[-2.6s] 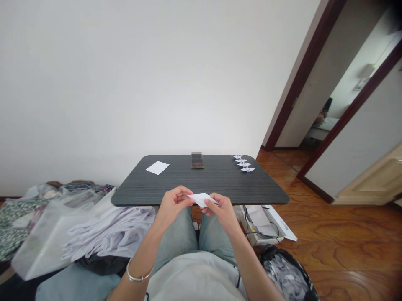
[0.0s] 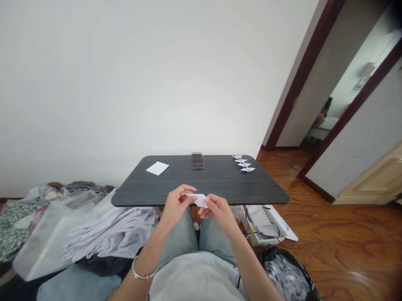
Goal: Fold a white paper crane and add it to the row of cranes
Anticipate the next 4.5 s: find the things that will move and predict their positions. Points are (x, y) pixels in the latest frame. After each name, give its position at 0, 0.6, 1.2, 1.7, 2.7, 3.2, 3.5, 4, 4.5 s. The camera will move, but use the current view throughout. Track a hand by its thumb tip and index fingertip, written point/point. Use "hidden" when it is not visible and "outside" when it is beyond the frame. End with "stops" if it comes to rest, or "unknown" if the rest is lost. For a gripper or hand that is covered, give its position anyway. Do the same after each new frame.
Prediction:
left hand: (197, 197)/(196, 192) (194, 194)/(199, 188) (202, 201)/(201, 198) (200, 200)/(199, 198) (203, 203)/(200, 202) (202, 202)/(203, 202) (202, 201)/(202, 202) (203, 201)/(202, 206) (203, 202)/(202, 205)
right hand: (205, 197)/(203, 206) (205, 200)/(206, 194) (204, 200)/(205, 201) (206, 199)/(207, 201) (203, 202)/(205, 203) stops

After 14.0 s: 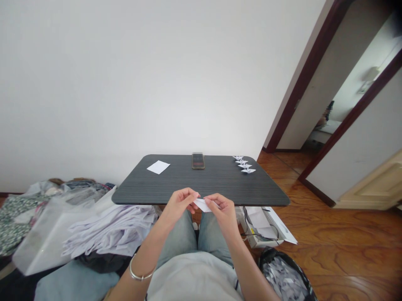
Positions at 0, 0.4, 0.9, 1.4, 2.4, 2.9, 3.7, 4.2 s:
partly folded white paper crane: (203, 204) (203, 206) (202, 206) (204, 206) (204, 206) (204, 206) (209, 217) (208, 216)
left hand: (201, 194)/(200, 199) (203, 199)/(198, 207) (201, 199)/(197, 206) (205, 201)/(199, 208) (205, 200)/(198, 208) (204, 200)/(197, 209) (208, 208)/(199, 219) (208, 205)/(199, 218)
right hand: (206, 200)/(204, 202) (205, 202)/(204, 203) (205, 199)/(205, 209) (206, 199)/(206, 209) (211, 198)/(207, 209) (208, 201)/(204, 203) (216, 207)/(211, 215) (214, 209)/(208, 212)

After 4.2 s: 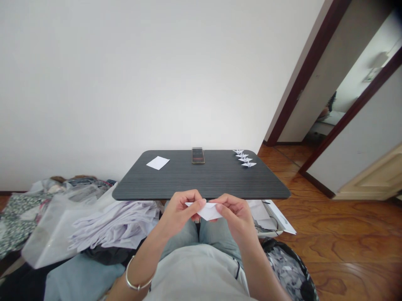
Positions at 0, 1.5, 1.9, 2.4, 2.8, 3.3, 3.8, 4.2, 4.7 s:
partly folded white paper crane: (209, 211) (208, 197) (208, 196) (207, 195) (207, 194) (206, 195) stops
left hand: (209, 200)/(200, 213) (201, 194)/(200, 192) (202, 193)/(201, 192) (198, 190)/(199, 190) (195, 186)/(196, 186) (201, 190)/(200, 190) (202, 189)/(203, 186) (203, 194)/(201, 185) (200, 191)/(201, 178)
right hand: (215, 204)/(209, 207) (215, 192)/(212, 201) (214, 192)/(212, 201) (213, 191)/(211, 199) (213, 191)/(211, 199) (212, 191)/(210, 200) stops

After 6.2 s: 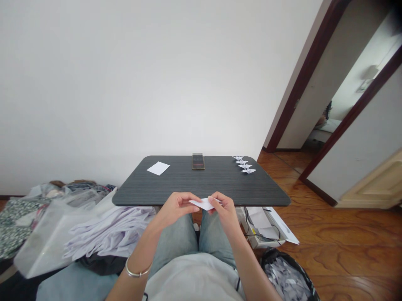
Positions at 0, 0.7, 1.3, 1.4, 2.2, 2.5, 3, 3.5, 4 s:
partly folded white paper crane: (205, 203) (207, 196) stops
left hand: (199, 209)/(203, 203) (201, 202)/(201, 200) (200, 200)/(196, 202) (201, 200)/(196, 202) (203, 196)/(197, 195) (203, 195)/(198, 196) (203, 197)/(198, 197) (197, 190)/(201, 190) (202, 194)/(200, 201)

